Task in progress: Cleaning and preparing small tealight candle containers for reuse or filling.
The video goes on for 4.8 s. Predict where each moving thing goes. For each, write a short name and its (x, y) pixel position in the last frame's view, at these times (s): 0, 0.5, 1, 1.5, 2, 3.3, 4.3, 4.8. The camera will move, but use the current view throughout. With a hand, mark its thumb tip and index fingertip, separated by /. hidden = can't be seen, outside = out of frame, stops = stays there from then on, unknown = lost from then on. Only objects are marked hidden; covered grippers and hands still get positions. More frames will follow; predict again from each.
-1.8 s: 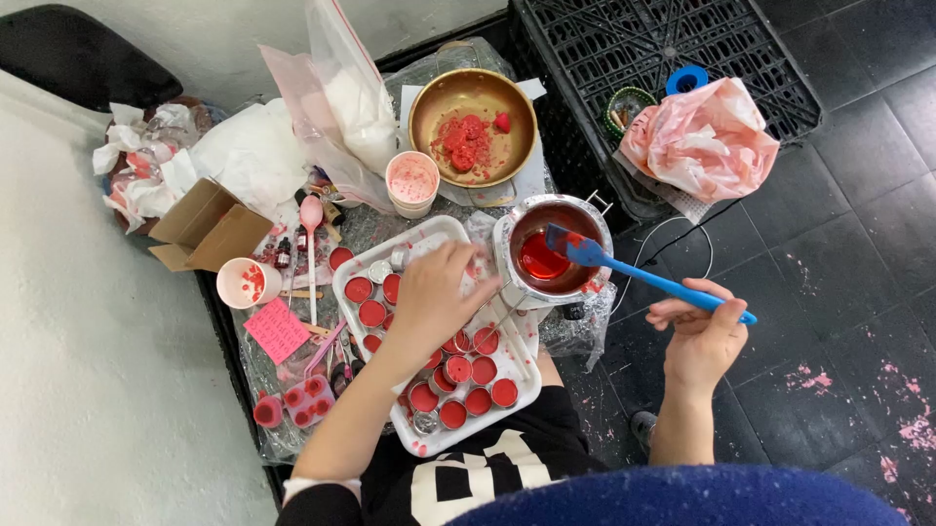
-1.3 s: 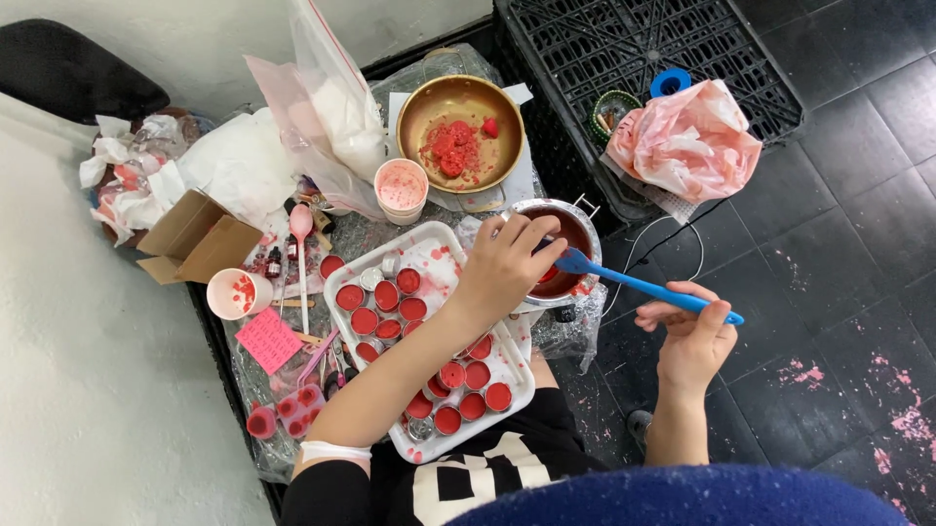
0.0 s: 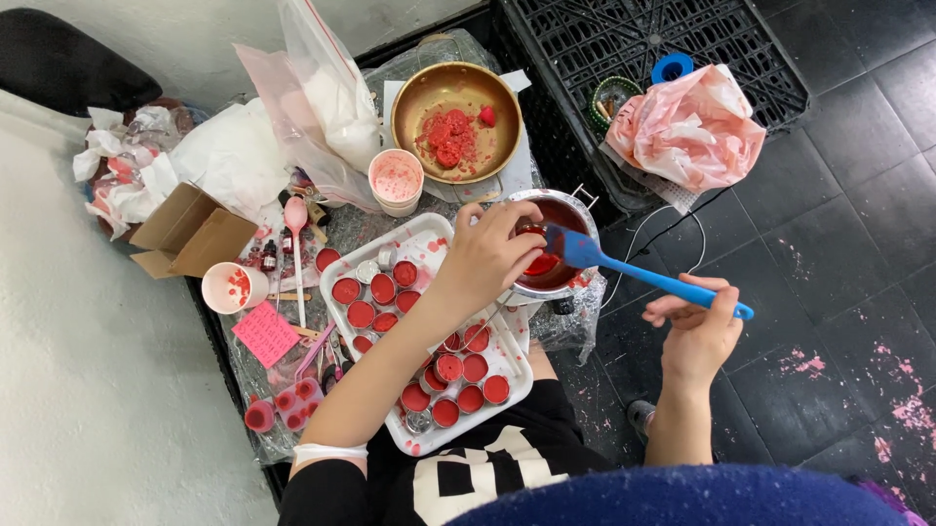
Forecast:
left hand: (538, 256)/(538, 246) (543, 260)/(535, 250) (556, 261)/(554, 255) (544, 257)/(549, 254) (540, 262)/(536, 260) (541, 265)/(545, 264) (540, 249)/(544, 245) (539, 246)/(540, 235)
right hand: (737, 291)/(685, 282) (717, 282)/(678, 279) (714, 281)/(675, 282) (710, 280)/(672, 281) (716, 282)/(675, 283) (718, 283)/(677, 286) (722, 283)/(680, 285) (718, 294)/(683, 287)

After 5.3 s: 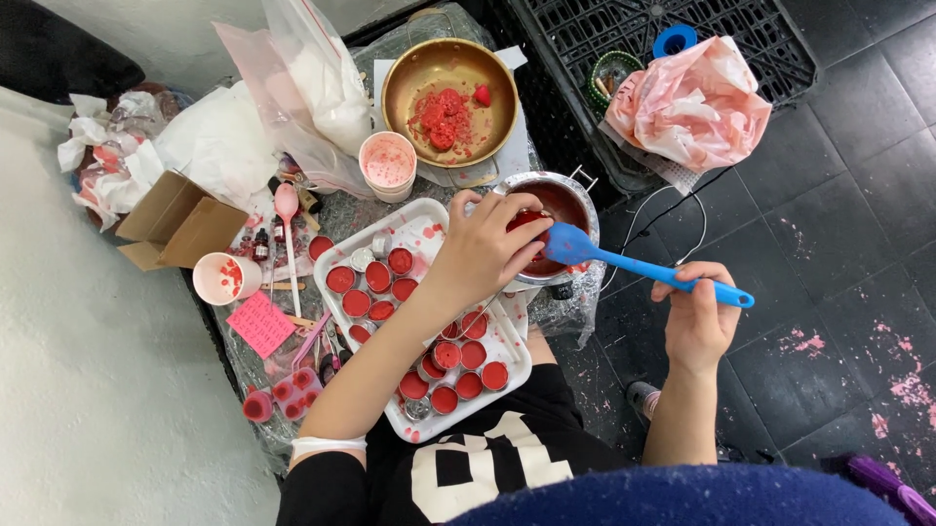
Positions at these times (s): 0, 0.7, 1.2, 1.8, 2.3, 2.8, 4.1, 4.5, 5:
blue silicone spatula: (643, 269) (652, 255) (564, 241) (422, 301) (430, 299) (431, 308) (449, 292) (443, 310) (445, 303)
steel melting pot with red wax: (544, 226) (540, 232) (460, 252) (357, 307) (370, 307) (373, 305) (360, 311) (365, 314) (373, 312)
left hand: (538, 246)/(545, 223) (501, 302)/(480, 270) (425, 332)/(409, 304) (345, 391)/(327, 370) (358, 393)/(340, 370) (363, 389)/(345, 373) (353, 393)/(333, 379) (360, 395)/(338, 378) (367, 390)/(346, 374)
right hand: (707, 282)/(685, 276) (711, 279)/(704, 270) (641, 250)/(621, 242) (446, 293)/(443, 291) (440, 278)/(440, 283) (444, 298)/(445, 295) (487, 298)/(489, 291) (470, 310)/(480, 303) (471, 305)/(481, 294)

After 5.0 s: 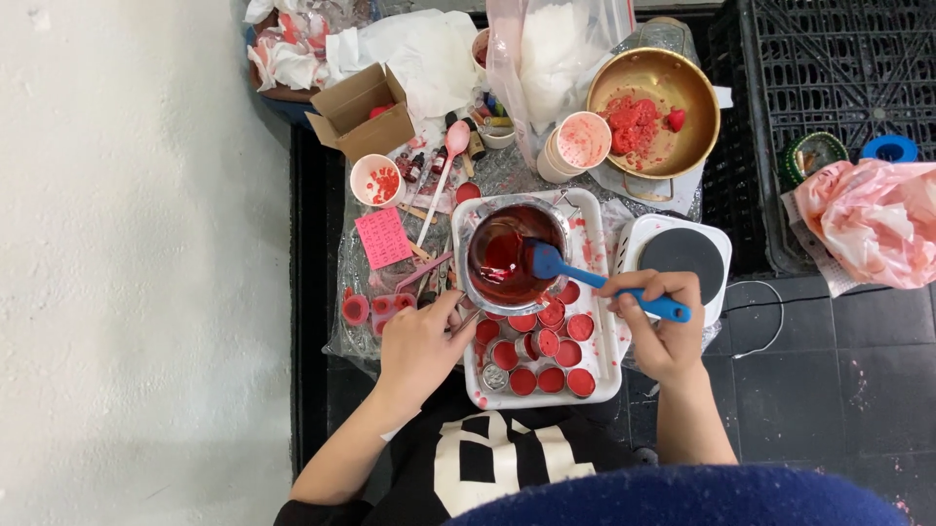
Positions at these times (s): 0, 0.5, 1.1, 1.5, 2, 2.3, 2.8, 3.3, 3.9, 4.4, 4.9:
blue silicone spatula: (603, 282) (653, 281) (816, 331) (801, 326) (796, 325) (786, 310) (780, 305) (789, 325) (777, 335) stops
steel melting pot with red wax: (515, 256) (551, 248) (709, 260) stops
wax-stained wooden stick: hidden hidden hidden hidden hidden hidden hidden hidden (714, 276) (724, 301) (717, 311)
left hand: (475, 323)/(463, 300) (501, 313)/(495, 286) (640, 303)/(631, 279) (650, 308)/(634, 280) (465, 263)/(466, 254) (418, 279)/(412, 267) (431, 268)/(422, 264) (404, 214)/(403, 204) (668, 279)/(657, 274) (677, 297)/(695, 281) (666, 290)/(678, 289)
right hand: (626, 296)/(650, 291) (689, 303)/(722, 299) (881, 364)/(907, 377) (874, 357)/(889, 368) (893, 367)/(890, 360) (875, 356)/(870, 342) (871, 349)/(868, 336) (881, 367)/(875, 360) (869, 388)/(849, 375) (870, 391)/(853, 378) (878, 387)/(855, 372)

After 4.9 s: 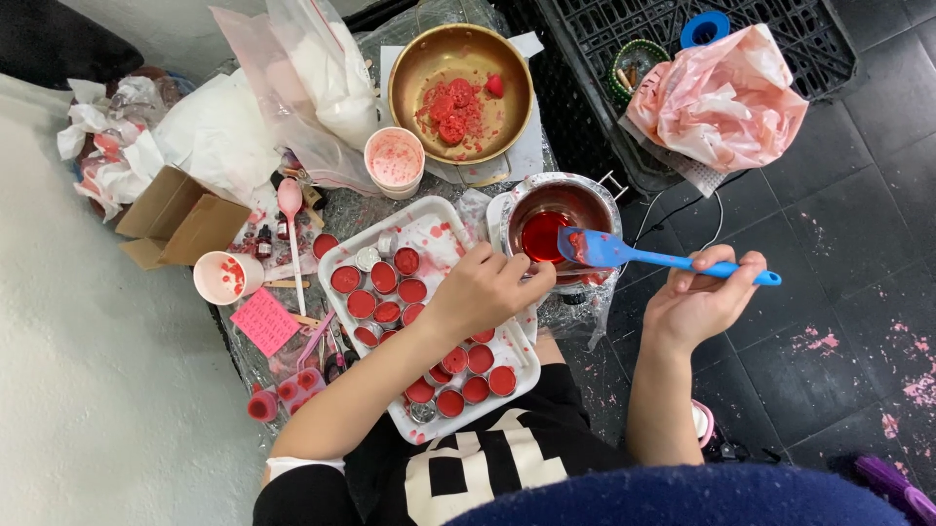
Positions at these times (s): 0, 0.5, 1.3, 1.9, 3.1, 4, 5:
wax-stained wooden stick: (579, 272) (572, 266) (559, 259) (556, 243) (561, 260) (558, 254) (538, 232)
left hand: (528, 272)/(535, 268) (521, 275)/(535, 263) (530, 272)/(531, 255) (529, 265)/(534, 243) (530, 279)/(536, 272) (531, 278)/(534, 268) (525, 258)/(520, 243)
right hand: (765, 266)/(741, 260) (760, 263)/(738, 256) (753, 261)/(731, 252) (753, 260)/(734, 249) (768, 251)/(733, 237) (758, 255)/(722, 241) (769, 258)/(735, 256)

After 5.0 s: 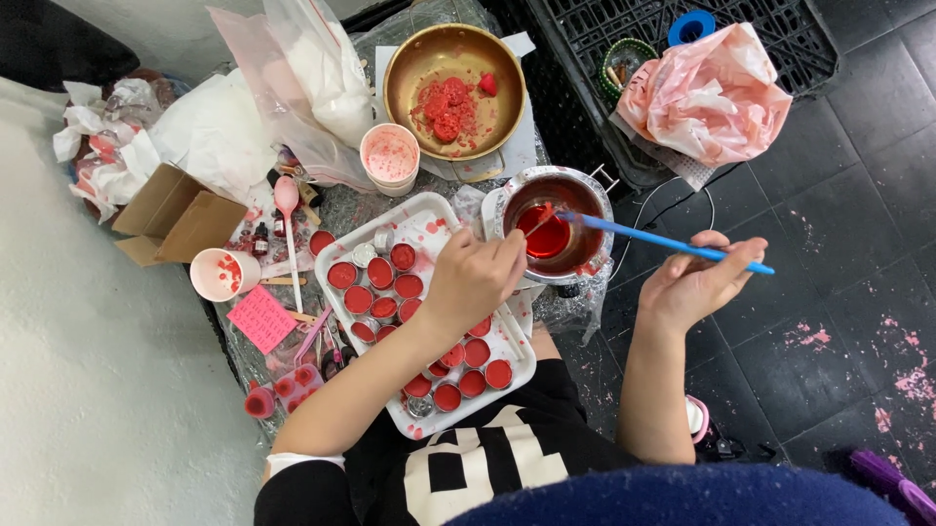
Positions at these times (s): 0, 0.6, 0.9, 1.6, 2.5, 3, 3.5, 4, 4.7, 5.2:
wax-stained wooden stick: (537, 226) (548, 238) (538, 242) (536, 247) (541, 240) (539, 231) (556, 256) (525, 230) (532, 229) (548, 226)
left hand: (524, 253)/(519, 238) (518, 258)/(522, 238) (498, 262)/(515, 239) (501, 267)/(512, 247) (508, 263)/(511, 246) (512, 250)/(515, 230) (533, 277)/(533, 262) (500, 248)/(497, 243) (509, 251)/(508, 241) (528, 247)/(533, 241)
right hand: (766, 250)/(732, 248) (752, 241)/(699, 246) (810, 286)/(729, 287) (762, 250)/(716, 252) (768, 246)/(710, 252) (749, 230)/(699, 238) (751, 224)/(700, 232) (804, 265)/(734, 270) (802, 267)/(729, 277) (796, 272)/(725, 270)

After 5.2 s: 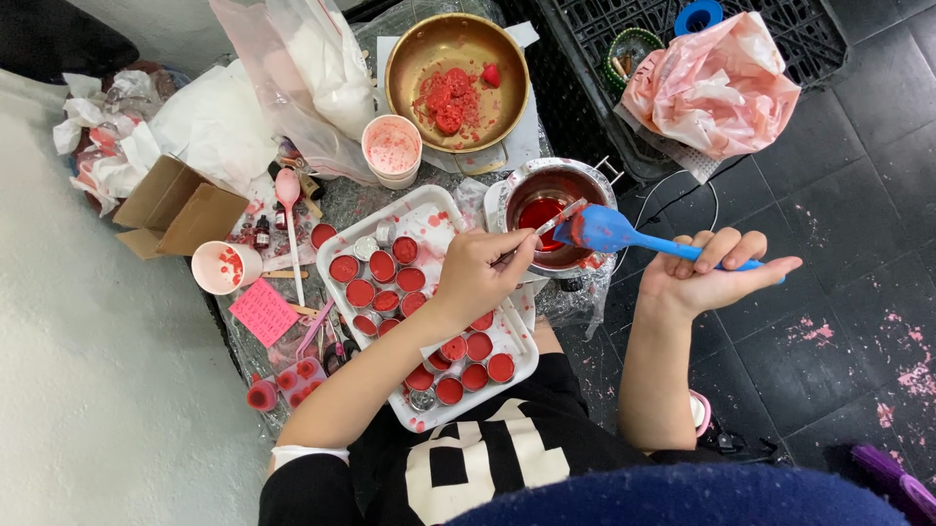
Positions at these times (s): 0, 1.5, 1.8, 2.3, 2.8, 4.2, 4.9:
blue silicone spatula: (667, 247) (658, 240) (658, 248) (662, 249) (650, 256) (632, 257) (628, 255)
right hand: (804, 272)/(732, 269) (794, 258)/(724, 261) (800, 270)/(725, 270) (807, 273)/(728, 271) (777, 278)/(700, 278) (729, 299)/(681, 324) (730, 295)/(679, 323)

